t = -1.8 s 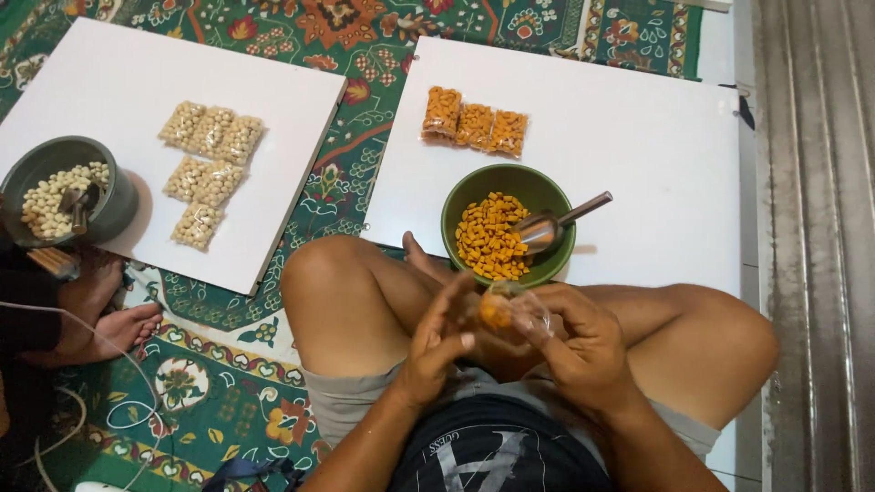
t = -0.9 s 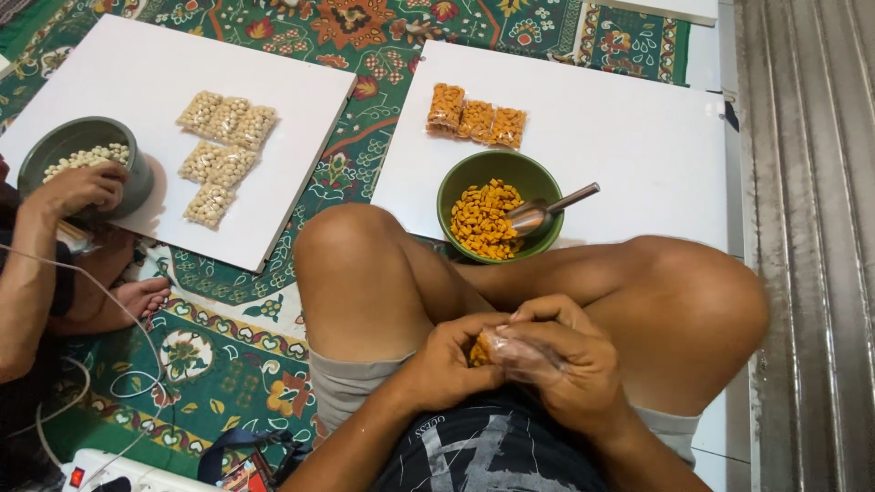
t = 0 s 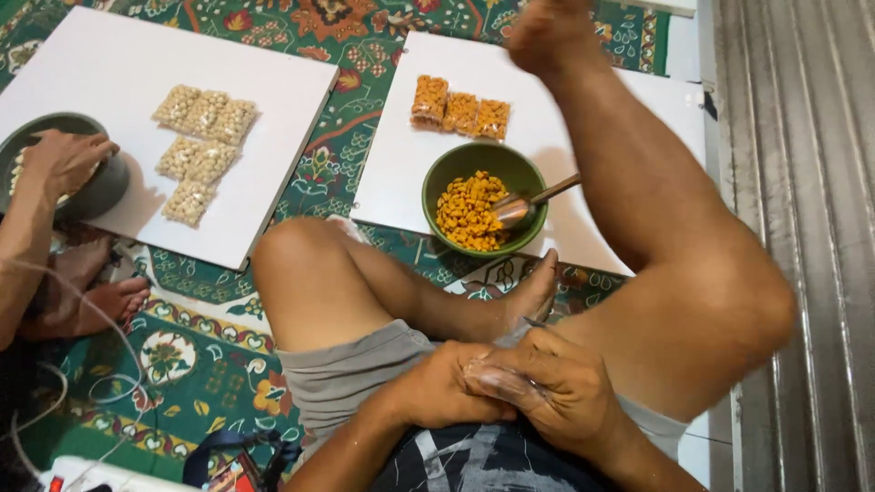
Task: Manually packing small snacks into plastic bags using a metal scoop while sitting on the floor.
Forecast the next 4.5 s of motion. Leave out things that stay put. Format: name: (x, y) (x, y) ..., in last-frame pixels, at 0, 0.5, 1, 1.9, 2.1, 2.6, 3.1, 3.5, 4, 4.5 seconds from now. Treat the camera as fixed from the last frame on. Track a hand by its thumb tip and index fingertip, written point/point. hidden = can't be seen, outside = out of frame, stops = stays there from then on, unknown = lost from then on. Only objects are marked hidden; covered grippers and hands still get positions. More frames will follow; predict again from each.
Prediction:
clear plastic bag of orange snacks: (492, 377) (515, 310) (510, 219) (496, 212) (501, 216) (498, 200) (493, 200) (496, 234) (489, 230) (490, 225)
left hand: (501, 419)/(505, 396) (513, 347)/(524, 326) (506, 253)/(514, 240) (484, 228)/(496, 216) (487, 230)/(496, 224) (487, 235)/(493, 232) (489, 236)/(488, 233) (487, 246)/(487, 243) (487, 240)/(495, 233) (491, 236)/(491, 236)
right hand: (490, 380)/(478, 368) (546, 282)/(554, 248) (538, 214)/(538, 185) (549, 161)/(538, 158) (539, 152)/(530, 149) (543, 166)/(522, 155) (521, 181)/(515, 168) (544, 168)/(529, 151) (531, 165)/(525, 149) (532, 181)/(531, 129)

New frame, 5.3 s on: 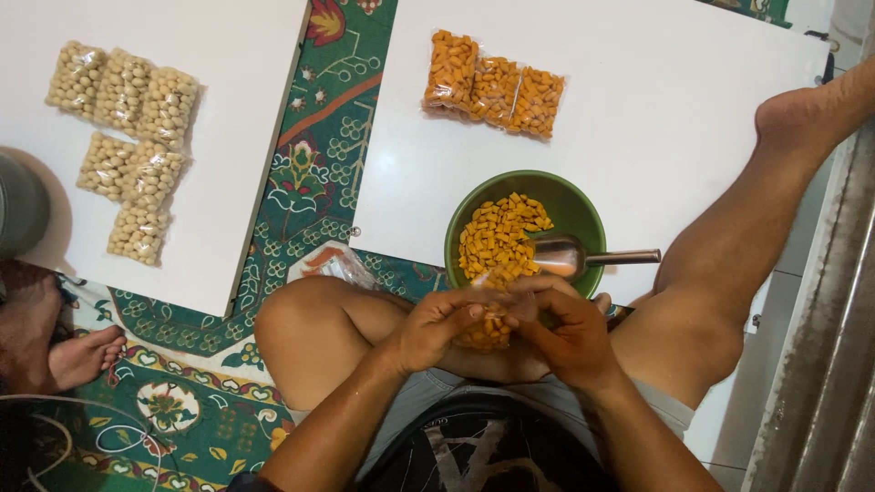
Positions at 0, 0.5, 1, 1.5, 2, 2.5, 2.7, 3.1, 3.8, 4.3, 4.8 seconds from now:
clear plastic bag of orange snacks: (489, 318) (484, 314) (457, 296) (453, 298) (457, 303) (461, 312) (461, 312) (473, 320) (472, 321) (467, 320) (464, 319)
metal scoop: (567, 257) (567, 257) (562, 260) (541, 243) (553, 243) (598, 293) (602, 302) (550, 236) (525, 245) (632, 265) (612, 239)
left hand: (481, 307)/(501, 295) (484, 351)/(491, 315) (465, 328)/(465, 291) (469, 327)/(467, 296) (470, 337)/(472, 308) (467, 338)/(475, 315) (467, 339)/(475, 316) (468, 343)/(474, 312) (474, 349)/(478, 323) (467, 346)/(476, 326) (466, 347)/(476, 315)
right hand: (508, 322)/(511, 314) (627, 271)/(642, 262) (592, 258)/(599, 253) (592, 236)/(600, 231) (619, 234)/(619, 229) (703, 293)/(713, 256) (710, 317)/(743, 278) (605, 225)/(620, 220) (575, 228)/(583, 222) (728, 247)/(731, 218) (687, 225)/(719, 207)

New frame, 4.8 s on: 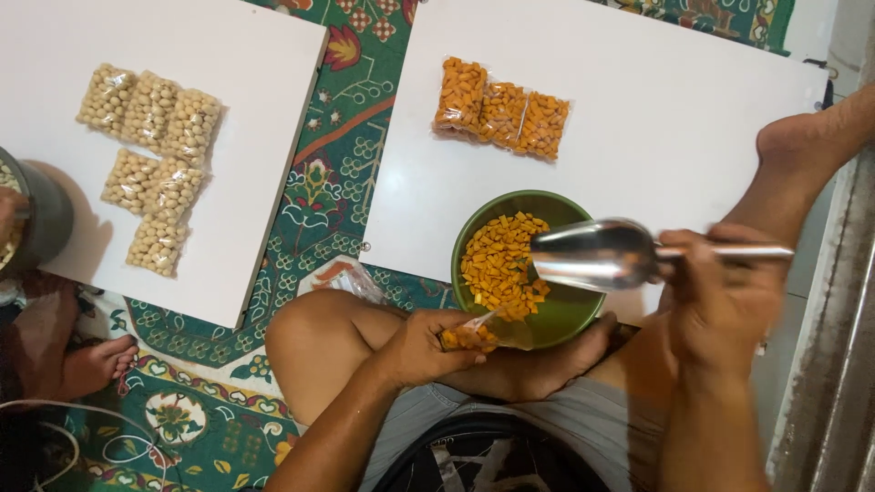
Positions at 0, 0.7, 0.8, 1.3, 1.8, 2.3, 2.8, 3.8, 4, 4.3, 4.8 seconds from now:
metal scoop: (615, 256) (538, 251) (540, 252) (544, 249) (528, 253) (527, 250) (520, 250) (599, 264) (614, 286) (599, 319) (561, 257)
right hand: (694, 246)/(725, 228) (586, 240)/(599, 234) (594, 241)/(606, 235) (606, 236)/(613, 232) (578, 238)/(590, 233) (582, 235)/(593, 232) (568, 239)/(580, 238) (676, 252)/(676, 241) (716, 272)/(725, 241) (687, 329)/(719, 297) (620, 243)/(635, 236)

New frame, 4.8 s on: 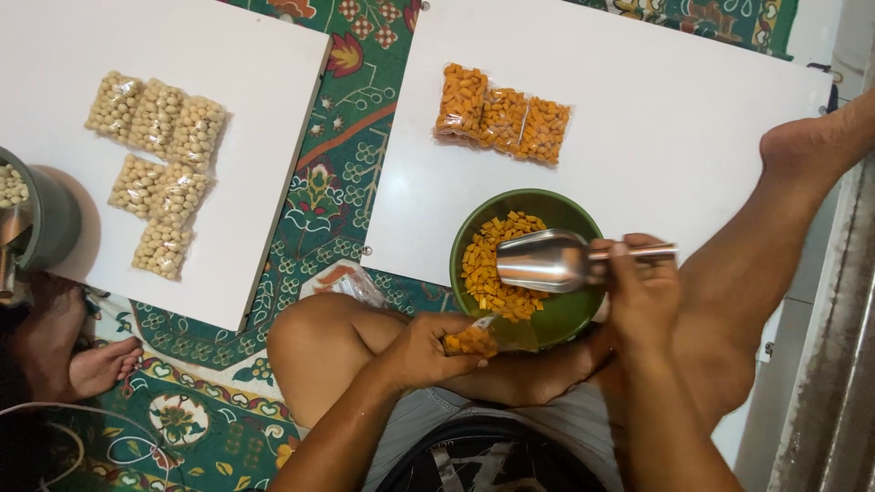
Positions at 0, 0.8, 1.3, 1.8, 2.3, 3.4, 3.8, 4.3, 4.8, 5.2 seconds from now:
metal scoop: (561, 260) (519, 249) (516, 264) (513, 263) (537, 270) (524, 270) (559, 269) (602, 320) (584, 226) (547, 256)
right hand: (620, 246)/(636, 239) (565, 240)/(577, 237) (570, 255)/(578, 255) (568, 253)/(579, 250) (604, 256)/(609, 252) (576, 252)/(589, 243) (624, 252)/(630, 243) (693, 323)/(713, 289) (601, 242)/(618, 236) (586, 253)/(599, 247)

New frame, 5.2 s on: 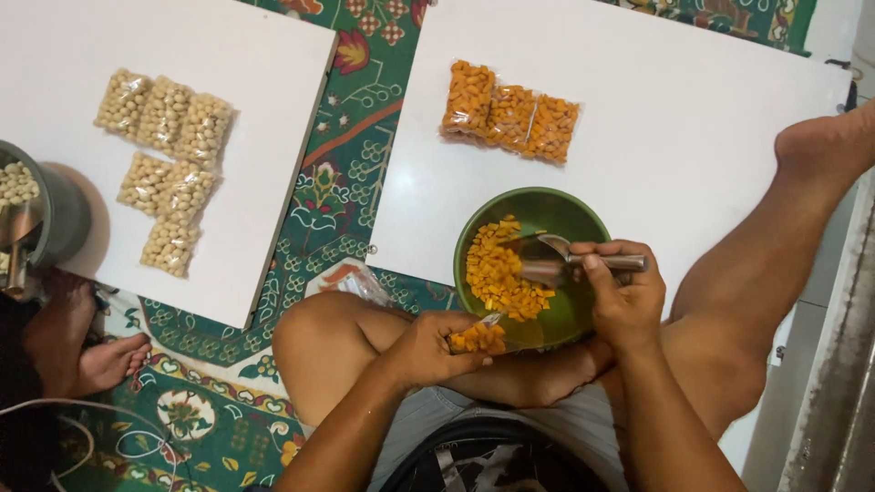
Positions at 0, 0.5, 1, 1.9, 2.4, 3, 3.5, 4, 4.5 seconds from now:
clear plastic bag of orange snacks: (483, 338) (483, 339) (484, 339) (488, 334) (477, 339) (491, 330) (495, 333) (505, 332) (512, 307)
metal scoop: (551, 258) (544, 268) (560, 264) (614, 264) (555, 267) (535, 271) stops
green bowl of orange snacks: (533, 269) (533, 269) (533, 269) (533, 269) (514, 267) (502, 271) stops
left hand: (489, 362)/(492, 342) (489, 363)/(492, 344) (489, 363)/(488, 350) (481, 363)/(491, 342) (471, 367)/(474, 353) (495, 364)/(499, 338) (503, 355)/(517, 321) (511, 355)/(525, 312) (506, 347)/(515, 297)
right hand: (591, 256)/(604, 251) (602, 255)/(610, 250) (631, 250)/(634, 248) (685, 253)/(682, 245) (605, 256)/(610, 253) (624, 271)/(668, 252) (537, 358)/(526, 337) (545, 372)/(531, 352) (520, 325)/(526, 288)

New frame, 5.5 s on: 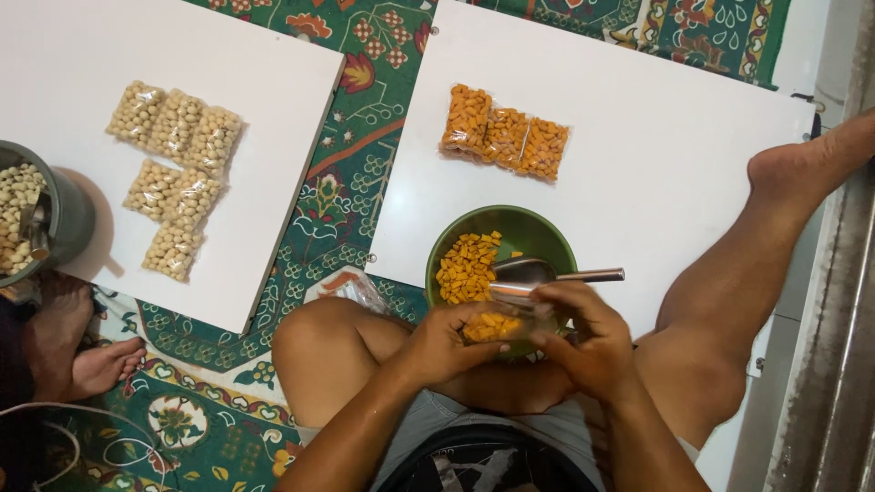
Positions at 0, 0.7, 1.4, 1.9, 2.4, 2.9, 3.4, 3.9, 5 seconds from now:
clear plastic bag of orange snacks: (499, 325) (498, 336) (475, 354) (476, 355) (475, 356) (475, 357) (477, 358) (476, 350) (476, 350)
metal scoop: (533, 277) (533, 277) (530, 278) (518, 274) (509, 270) (501, 276) (500, 279) (580, 283) (521, 252)
left hand: (500, 353)/(504, 319) (496, 361)/(508, 319) (479, 368)/(484, 329) (479, 368)/(485, 336) (482, 370)/(486, 335) (480, 371)/(484, 339) (481, 373)/(487, 344) (479, 366)/(487, 333) (475, 367)/(484, 335)
right hand: (529, 335)/(538, 289) (512, 371)/(502, 356) (565, 276)/(570, 264) (557, 259)/(548, 260) (555, 252)/(544, 253) (540, 260)/(531, 259) (546, 260)/(536, 262) (656, 261)/(637, 255) (540, 252)/(542, 242)

